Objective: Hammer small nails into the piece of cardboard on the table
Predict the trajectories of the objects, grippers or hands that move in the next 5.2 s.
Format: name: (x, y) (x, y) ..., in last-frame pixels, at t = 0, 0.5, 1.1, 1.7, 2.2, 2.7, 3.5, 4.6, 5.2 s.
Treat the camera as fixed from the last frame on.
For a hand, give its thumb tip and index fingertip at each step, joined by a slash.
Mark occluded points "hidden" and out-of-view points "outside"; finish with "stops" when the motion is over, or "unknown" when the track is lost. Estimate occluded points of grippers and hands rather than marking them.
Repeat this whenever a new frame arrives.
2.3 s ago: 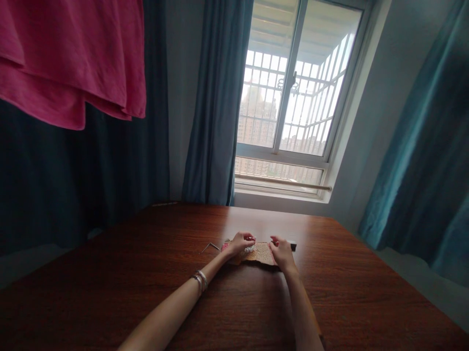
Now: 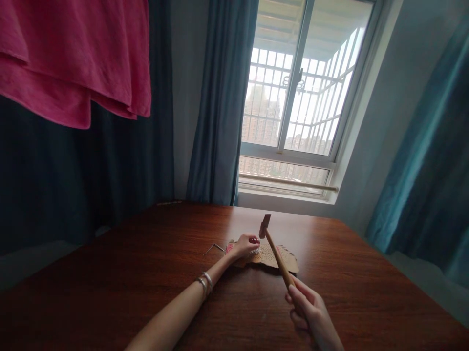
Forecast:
wooden-handled hammer: (279, 259) (278, 260) (292, 268) (298, 273) stops
small metal nail: (210, 248) (210, 248) (210, 248) (210, 248) (210, 248) hidden hidden (264, 243) (261, 245)
left hand: (258, 246)/(259, 246) (258, 246)/(259, 246) (258, 246)/(260, 245) (258, 246)/(260, 246) (260, 246)/(261, 231) (221, 242)/(222, 242) unknown
right hand: (291, 285)/(285, 278) (290, 287)/(283, 278) (296, 293)/(298, 279) (304, 299)/(306, 289) (305, 302)/(307, 292) (306, 303)/(307, 292) (298, 278)/(296, 268) (265, 239)/(263, 243) (262, 241)/(259, 241)

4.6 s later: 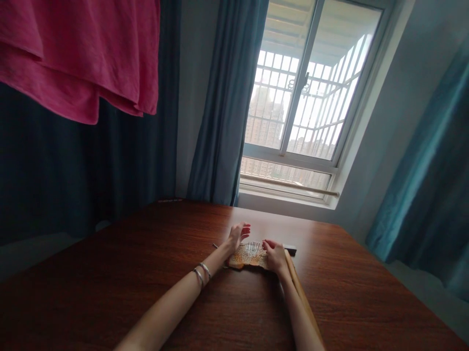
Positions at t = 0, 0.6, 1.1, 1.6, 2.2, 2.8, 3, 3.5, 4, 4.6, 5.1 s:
wooden-handled hammer: (298, 283) (298, 283) (298, 283) (298, 283) (298, 283) (299, 275) (299, 267) (279, 261) stops
left hand: (249, 223)/(251, 227) (250, 229)/(253, 232) (261, 241)/(261, 240) (262, 246)/(261, 244) stops
right hand: (264, 241)/(262, 245) (261, 243)/(258, 243) (262, 248)/(258, 248) (262, 248)/(258, 250) (298, 271)/(296, 266) (308, 301)/(308, 292) (305, 291)/(307, 287) (295, 291)/(288, 283) (293, 291)/(287, 282) stops

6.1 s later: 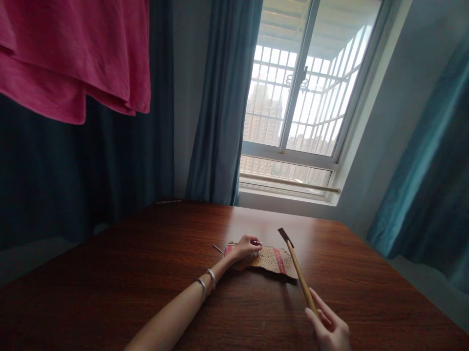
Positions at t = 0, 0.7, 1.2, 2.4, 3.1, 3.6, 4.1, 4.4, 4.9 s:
wooden-handled hammer: (300, 274) (305, 281) (304, 282) (304, 283) stops
small metal nail: (218, 249) (218, 249) (218, 249) hidden (253, 236) (263, 241) (265, 245) (264, 247) (263, 248)
right hand: (307, 304)/(310, 291) (315, 310)/(320, 299) (314, 316)/(314, 301) (314, 319)/(315, 302) (272, 252)/(266, 250) (266, 239)/(262, 241) (266, 241)/(264, 243) (265, 243)/(262, 244) (264, 247)/(261, 248)

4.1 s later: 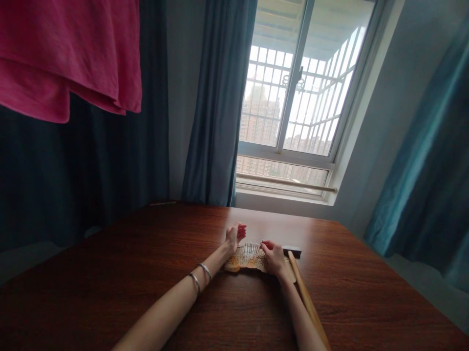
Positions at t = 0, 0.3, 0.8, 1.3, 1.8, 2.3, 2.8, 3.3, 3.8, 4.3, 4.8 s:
wooden-handled hammer: (302, 288) (302, 288) (302, 288) (302, 288) (302, 288) (300, 281) (291, 267) (280, 266) (278, 263) (276, 265) (273, 266)
left hand: (241, 223)/(245, 227) (244, 228)/(247, 231) (257, 240)/(258, 239) (260, 248)/(260, 247) stops
right hand: (262, 243)/(260, 245) (261, 245)/(258, 246) (260, 249)/(257, 250) (260, 251)/(257, 253) (275, 254)/(271, 249) (307, 305)/(309, 298) (300, 287)/(294, 300) (289, 285)/(288, 305) (286, 284)/(286, 304) stops

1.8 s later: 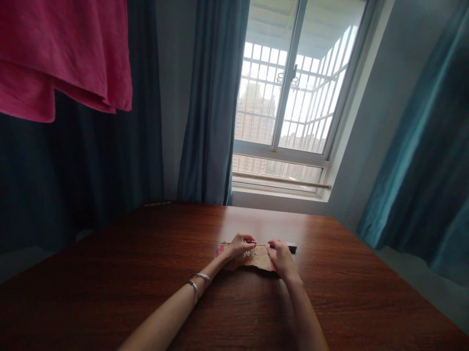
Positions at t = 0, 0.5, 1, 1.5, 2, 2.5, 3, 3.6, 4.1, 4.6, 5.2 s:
wooden-handled hammer: (293, 253) (296, 275) (286, 262) (274, 261) (272, 259) (270, 260) (267, 261) (291, 262) (300, 265) (299, 258) (300, 256)
left hand: (256, 245)/(257, 245) (256, 246)/(256, 245) (255, 245)/(256, 245) (255, 246)/(255, 246) (254, 246)/(255, 246) (255, 246)/(255, 246) (255, 247)/(255, 247) (247, 228)/(252, 233) (235, 244)/(239, 238) (240, 258)/(244, 243) (241, 258)/(244, 244)
right hand: (271, 250)/(268, 246) (302, 298)/(304, 291) (295, 280)/(290, 293) (284, 279)/(284, 298) (281, 279)/(281, 297) (280, 281)/(281, 299) (279, 280)/(280, 299) (296, 285)/(293, 285) (308, 278)/(306, 272) (308, 272)/(307, 264) (271, 249)/(268, 238)

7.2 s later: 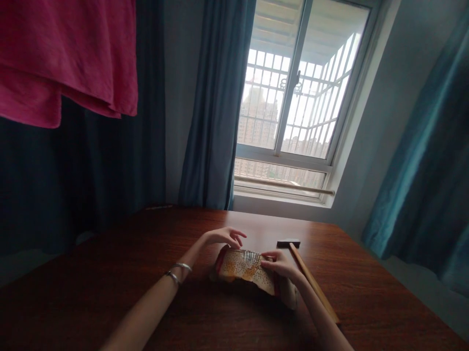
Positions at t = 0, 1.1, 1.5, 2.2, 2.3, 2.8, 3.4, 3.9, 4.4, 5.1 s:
wooden-handled hammer: (309, 276) (309, 276) (311, 273) (296, 270) (289, 269) (223, 262) (170, 241) (181, 237) (190, 230) (190, 231)
printed cardboard piece: (251, 269) (321, 277) (350, 281) (350, 281) (350, 281) (350, 281) (341, 271) (339, 276) (276, 263) (207, 249)
left hand: (238, 249)/(246, 240) (241, 248)/(236, 238) (240, 247)/(236, 238) (273, 253)/(271, 262) (278, 251)/(276, 260) (235, 241)/(233, 243) (191, 228)/(188, 230) (201, 229)/(199, 230) (202, 228)/(200, 227) (201, 225)/(203, 222)

